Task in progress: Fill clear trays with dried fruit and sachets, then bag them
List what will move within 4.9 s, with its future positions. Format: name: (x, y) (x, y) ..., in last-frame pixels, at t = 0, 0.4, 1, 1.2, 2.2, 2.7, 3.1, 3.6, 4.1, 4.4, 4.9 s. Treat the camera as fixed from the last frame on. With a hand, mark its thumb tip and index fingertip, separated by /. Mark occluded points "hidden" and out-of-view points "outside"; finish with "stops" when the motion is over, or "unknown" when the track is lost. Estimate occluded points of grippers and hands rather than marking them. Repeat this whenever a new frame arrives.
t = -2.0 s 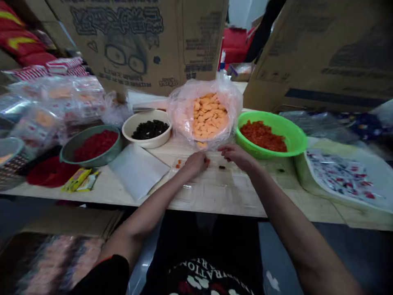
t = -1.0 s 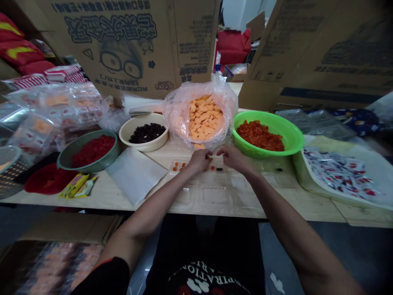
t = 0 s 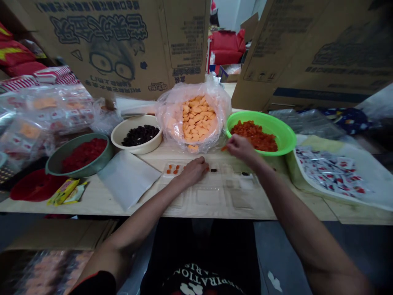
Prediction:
orange-red dried fruit piece: (225, 148) (215, 165) (215, 165) (215, 165) hidden hidden hidden hidden hidden hidden hidden
small bunch of orange-red dried fruit: hidden hidden (256, 132) (245, 142) (230, 171) (228, 172) (230, 172) (229, 172) (231, 170) (233, 170) (237, 170)
right hand: (231, 145)/(228, 146) (233, 144)/(229, 143) (253, 132)/(250, 130) (243, 141)/(239, 141) (246, 165)/(242, 167) (232, 172)/(228, 166) (246, 174)/(240, 176) (245, 185)/(238, 183) (252, 174)/(247, 167) (255, 168)/(249, 169) (252, 163)/(243, 160)

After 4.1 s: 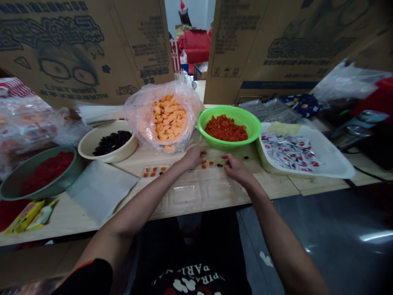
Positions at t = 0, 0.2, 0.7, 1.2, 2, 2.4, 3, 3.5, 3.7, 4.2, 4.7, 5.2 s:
left hand: (205, 156)/(207, 159) (213, 157)/(216, 158) (211, 162)/(214, 164) (219, 161)/(221, 165) (217, 136)/(217, 134) (220, 131)/(220, 130) (225, 157)/(228, 159) (230, 158)/(231, 159) (229, 157)/(231, 158) (233, 158)/(232, 160) (231, 157)/(229, 160) (241, 164)/(244, 163)
right hand: (226, 165)/(221, 159) (228, 160)/(224, 161) (225, 155)/(218, 153) (236, 125)/(231, 129) (237, 134)/(234, 137) (238, 160)/(237, 160) (235, 162)/(234, 163) (243, 164)/(239, 163) (240, 165)/(236, 164) (241, 165)/(236, 165) (243, 174)/(232, 168) (256, 178)/(246, 172)

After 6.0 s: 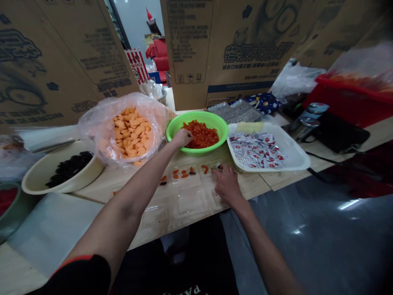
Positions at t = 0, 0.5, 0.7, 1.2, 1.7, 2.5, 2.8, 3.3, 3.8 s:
left hand: (192, 140)/(192, 140) (210, 164)/(215, 164) (216, 168)/(218, 169) (203, 168)/(205, 171) (201, 165)/(203, 168) (199, 138)/(202, 138) (196, 145)/(197, 142) (223, 163)/(225, 164) (208, 175)/(211, 174)
right hand: (219, 180)/(212, 171) (232, 193)/(228, 181) (231, 194)/(227, 180) (224, 185)/(218, 173) (218, 182)/(212, 176) (219, 181)/(213, 172) (241, 186)/(235, 177) (236, 191)/(231, 181) (238, 193)/(233, 183)

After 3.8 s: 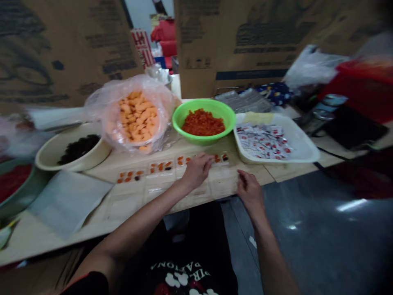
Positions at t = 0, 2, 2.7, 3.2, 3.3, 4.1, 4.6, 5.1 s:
white sachet with red logo: hidden hidden hidden hidden hidden (133, 179) (126, 184) (124, 183)
right hand: (243, 181)/(239, 171) (251, 143)/(258, 123) (275, 92)/(280, 76) (246, 137)/(252, 125) (242, 136)/(247, 129) (132, 181)/(133, 181) (139, 173)/(139, 174) (151, 170)/(150, 168)

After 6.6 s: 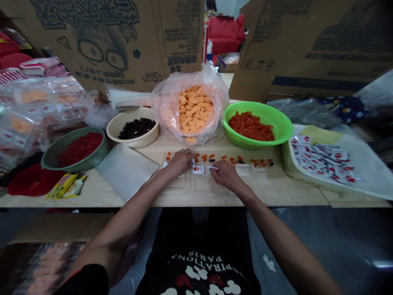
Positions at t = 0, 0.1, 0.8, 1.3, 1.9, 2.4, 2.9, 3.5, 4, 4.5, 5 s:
white sachet with red logo: hidden hidden hidden hidden hidden hidden (255, 160) (231, 171) stops
white sachet with red logo: hidden hidden hidden hidden hidden hidden (268, 166) hidden hidden (276, 173) (276, 173)
left hand: (190, 162)/(197, 159) (189, 160)/(195, 155) (199, 171)/(204, 170) (195, 168)/(202, 164) (237, 176)/(236, 169) (243, 196)/(235, 175) (259, 164)/(256, 159) (255, 191)/(251, 175) (273, 199)/(272, 181) stops
right hand: (213, 169)/(213, 170) (218, 167)/(217, 166) (215, 170)/(212, 162) (230, 160)/(230, 166) (295, 163)/(291, 160) (298, 155)/(300, 155) (263, 166)/(260, 167) (279, 179)/(266, 171) (303, 184)/(289, 177) (292, 185)/(285, 169) (278, 183)/(274, 169)

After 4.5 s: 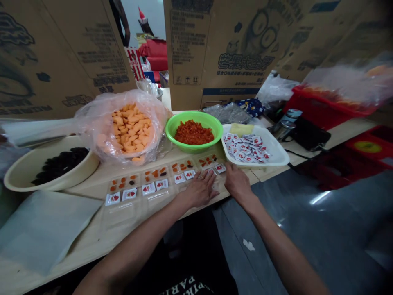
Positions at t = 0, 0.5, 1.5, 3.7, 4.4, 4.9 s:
handful of pale orange slices: hidden hidden hidden hidden (134, 169) (140, 179)
pale orange slice: hidden hidden hidden hidden (119, 167) (110, 188)
left hand: (219, 192)/(216, 176) (218, 192)/(216, 176) (141, 215)/(134, 194) (76, 233)/(70, 218) (119, 167)/(123, 166) (108, 192)/(106, 180)
right hand: (229, 175)/(223, 163) (219, 178)/(216, 166) (177, 194)/(172, 180) (128, 119)/(129, 115) (126, 163)/(129, 163) (134, 177)/(138, 170)

